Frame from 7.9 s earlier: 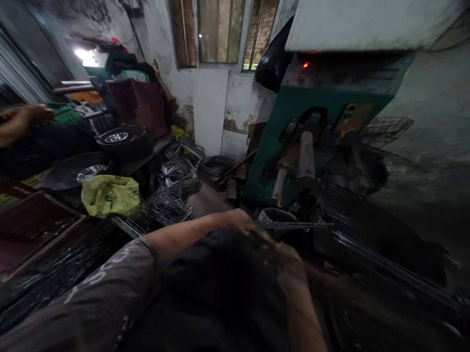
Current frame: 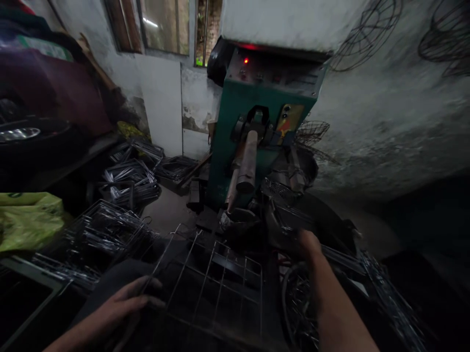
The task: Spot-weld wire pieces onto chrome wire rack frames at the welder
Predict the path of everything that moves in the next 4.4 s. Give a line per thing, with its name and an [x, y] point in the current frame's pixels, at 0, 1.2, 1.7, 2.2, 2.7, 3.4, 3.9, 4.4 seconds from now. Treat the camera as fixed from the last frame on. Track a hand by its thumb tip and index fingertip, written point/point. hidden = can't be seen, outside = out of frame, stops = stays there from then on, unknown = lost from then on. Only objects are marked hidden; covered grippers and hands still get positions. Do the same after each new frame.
wire grid panel: [209, 286] [212, 316] [212, 308] [211, 304] [196, 311] [185, 303] [185, 308] [188, 311]
rectangular chrome wire frame: hidden [219, 335] [189, 342] [200, 320] [187, 336] [189, 331] stops
left hand: [149, 293]/[158, 288] outside [132, 319]/[121, 324] [134, 309]/[125, 319] [137, 309]/[128, 315] [166, 261]/[180, 251] [167, 264]/[175, 251] [167, 262]/[172, 254]
right hand: [301, 236]/[298, 236] outside/[279, 348] unknown

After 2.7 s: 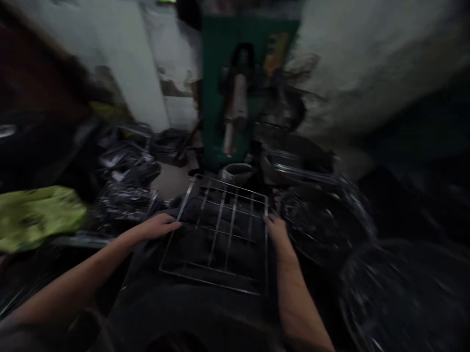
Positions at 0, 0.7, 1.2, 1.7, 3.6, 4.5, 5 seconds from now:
wire grid panel: [220, 233] [220, 229] [220, 229] [221, 229] [222, 217] [215, 221] [217, 222]
rectangular chrome wire frame: [219, 235] [220, 231] [220, 231] [221, 230] [222, 219] [216, 223] [217, 223]
left hand: [182, 224]/[177, 233] [192, 195]/[200, 189] [193, 197]/[195, 191] [193, 196]/[194, 193] [188, 195]/[195, 195] [185, 196]/[193, 196] [183, 197]/[191, 196]
right hand: [265, 216]/[264, 219] [308, 233]/[307, 231] [311, 235]/[311, 235] unknown

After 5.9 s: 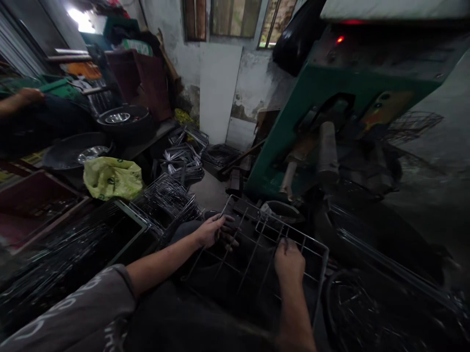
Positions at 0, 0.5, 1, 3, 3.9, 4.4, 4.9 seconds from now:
wire grid panel: [258, 262] [263, 251] [266, 252] [277, 254] [274, 275] [268, 270] [270, 266]
rectangular chrome wire frame: [258, 264] [264, 253] [266, 252] [277, 256] [274, 275] [268, 272] [270, 268]
small bent wire piece: [272, 231] [273, 214] [274, 211] [292, 214] [301, 238] [283, 223] [279, 221]
left hand: [224, 217]/[231, 220] [230, 205]/[236, 207] [233, 202]/[239, 204] [256, 207]/[263, 211] [252, 225]/[258, 231] stops
right hand: [283, 241]/[279, 241] [286, 220]/[283, 223] [289, 215]/[286, 218] [312, 227]/[305, 230] unknown

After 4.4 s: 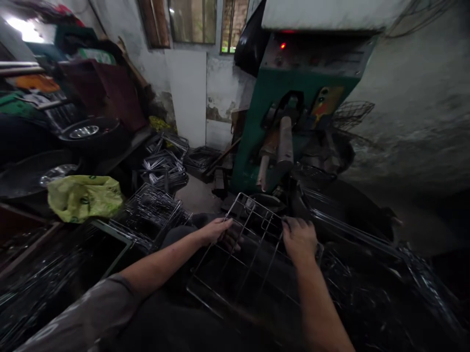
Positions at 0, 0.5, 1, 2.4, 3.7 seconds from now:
wire grid panel: [250, 259] [251, 255] [253, 250] [262, 238] [264, 236]
rectangular chrome wire frame: [250, 261] [251, 257] [253, 252] [263, 240] [264, 237]
small bent wire piece: [258, 213] [255, 212] [256, 208] [257, 200] [258, 197]
left hand: [232, 220]/[240, 225] [229, 219]/[237, 226] [229, 211]/[238, 219] [231, 204]/[242, 211] [232, 200]/[243, 208]
right hand: [284, 223]/[282, 221] [273, 219]/[272, 218] [274, 211]/[271, 209] [274, 201]/[272, 199] [276, 198]/[272, 196]

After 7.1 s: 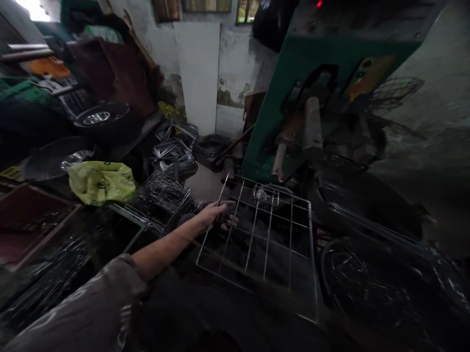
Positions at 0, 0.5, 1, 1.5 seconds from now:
wire grid panel: [261, 242] [258, 236] [258, 236] [265, 234]
rectangular chrome wire frame: [261, 244] [258, 237] [258, 238] [265, 236]

